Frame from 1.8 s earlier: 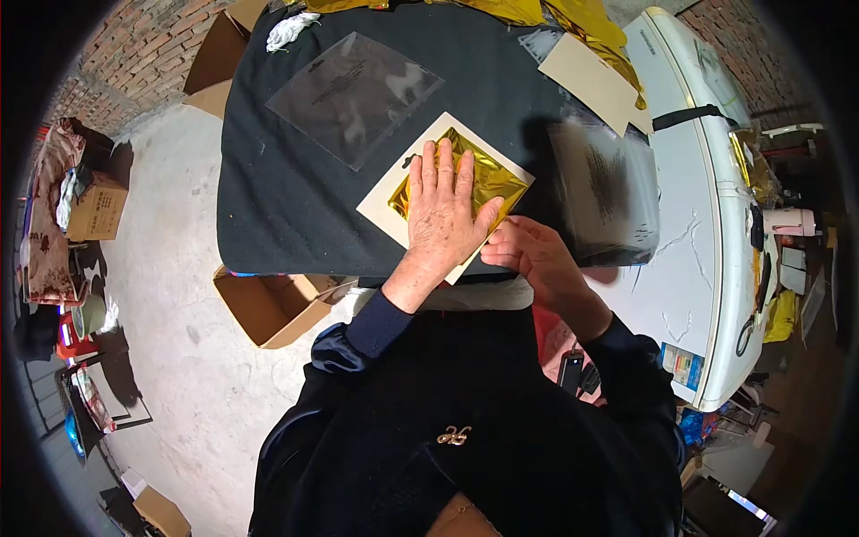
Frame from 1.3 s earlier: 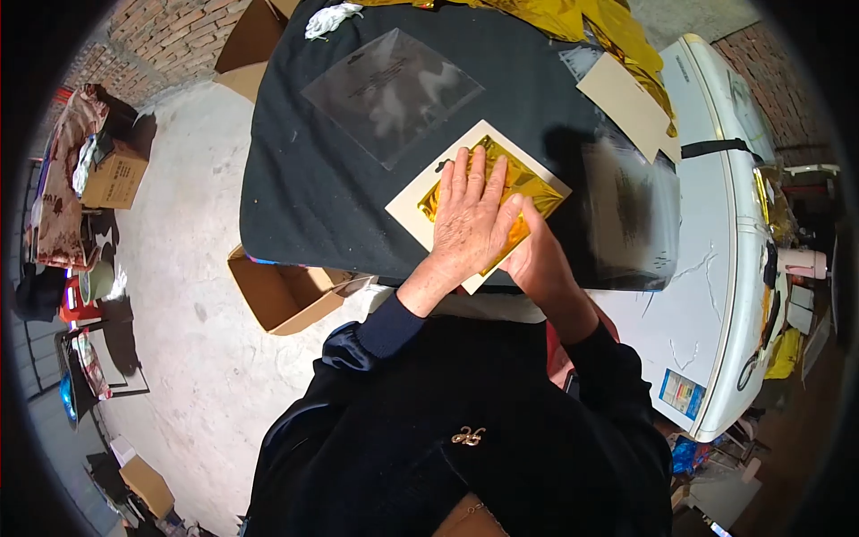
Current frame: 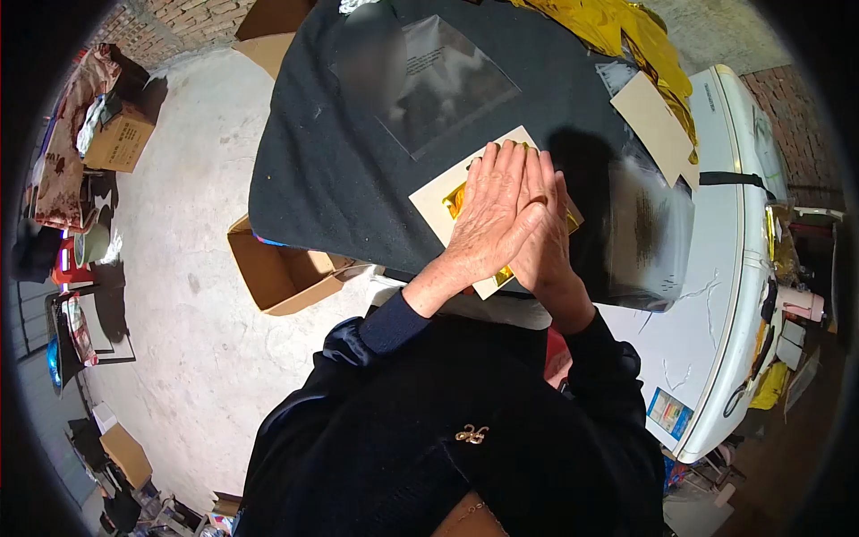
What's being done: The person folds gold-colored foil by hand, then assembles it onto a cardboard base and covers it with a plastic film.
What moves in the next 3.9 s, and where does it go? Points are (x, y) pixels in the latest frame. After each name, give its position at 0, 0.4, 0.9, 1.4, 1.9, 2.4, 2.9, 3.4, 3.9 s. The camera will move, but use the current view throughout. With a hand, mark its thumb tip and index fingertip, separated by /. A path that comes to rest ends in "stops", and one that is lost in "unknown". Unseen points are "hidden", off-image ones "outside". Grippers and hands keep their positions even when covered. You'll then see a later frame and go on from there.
left hand: (545, 209)/(515, 149) (538, 211)/(515, 153) (444, 198)/(434, 190) (440, 199)/(433, 194) (546, 226)/(530, 171) (536, 229)/(534, 177) (542, 239)/(539, 176) (546, 242)/(530, 174) (547, 240)/(530, 176)
right hand: (491, 214)/(522, 157) (477, 211)/(497, 162) (476, 210)/(489, 158) (475, 209)/(488, 157) (475, 211)/(492, 162) (555, 181)/(553, 163) (536, 174)/(541, 164) (524, 149)/(529, 158) (523, 151)/(532, 148)

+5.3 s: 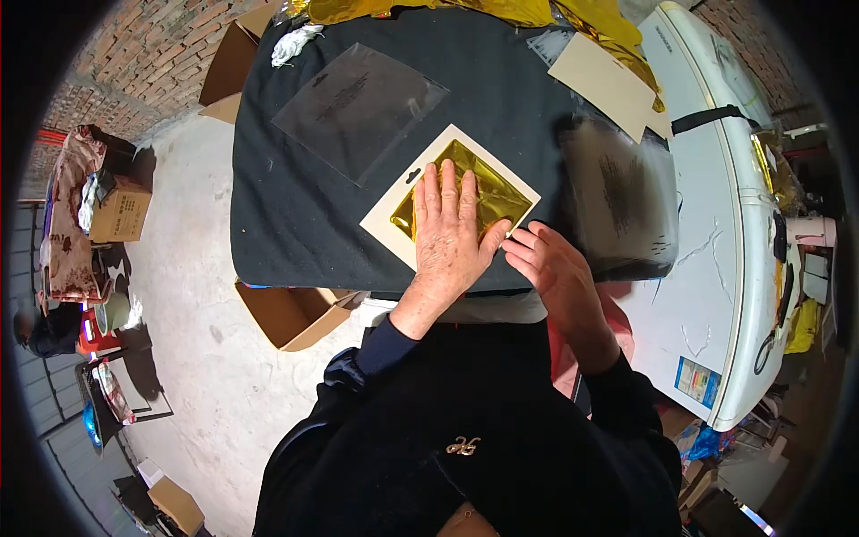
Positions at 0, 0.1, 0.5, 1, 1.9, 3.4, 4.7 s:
folded gold foil: (460, 205) (461, 206) (463, 206) (468, 210) (445, 176) (456, 187) (449, 192)
beige cardboard base with hang slot: (451, 211) (451, 211) (454, 210) (457, 213) (438, 182) (451, 193) (442, 198)
clear plastic sleeve: (360, 110) (360, 110) (360, 110) (360, 110) (358, 101) (351, 142) (341, 158)
left hand: (505, 222)/(467, 171) (501, 217)/(466, 172) (487, 209)/(466, 172) (455, 195)/(436, 151) (365, 133)/(360, 129) (375, 200)/(370, 186) (381, 210)/(378, 206)
right hand: (545, 238)/(526, 222) (540, 231)/(519, 223) (491, 207)/(466, 197) (486, 211)/(467, 198) (469, 169)/(451, 163) (484, 177)/(464, 171) (475, 186)/(455, 178)

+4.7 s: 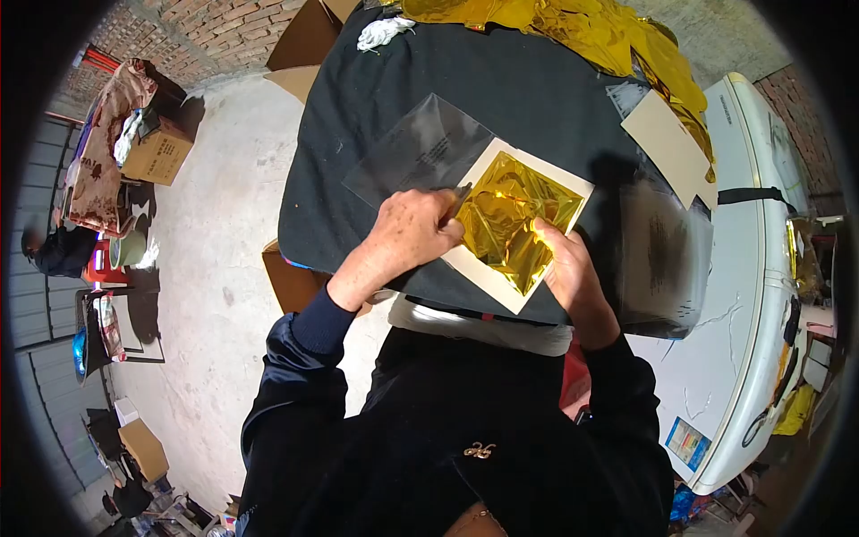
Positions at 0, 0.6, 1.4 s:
folded gold foil: (515, 220) (493, 206) (471, 200)
beige cardboard base with hang slot: (507, 224) (485, 208) (465, 202)
clear plastic sleeve: (420, 161) (403, 160) (403, 150)
left hand: (449, 222)/(445, 217) (444, 222)/(445, 213) (413, 158)/(391, 117)
right hand: (541, 221)/(523, 208) (509, 206)/(494, 198) (494, 203)/(478, 193)

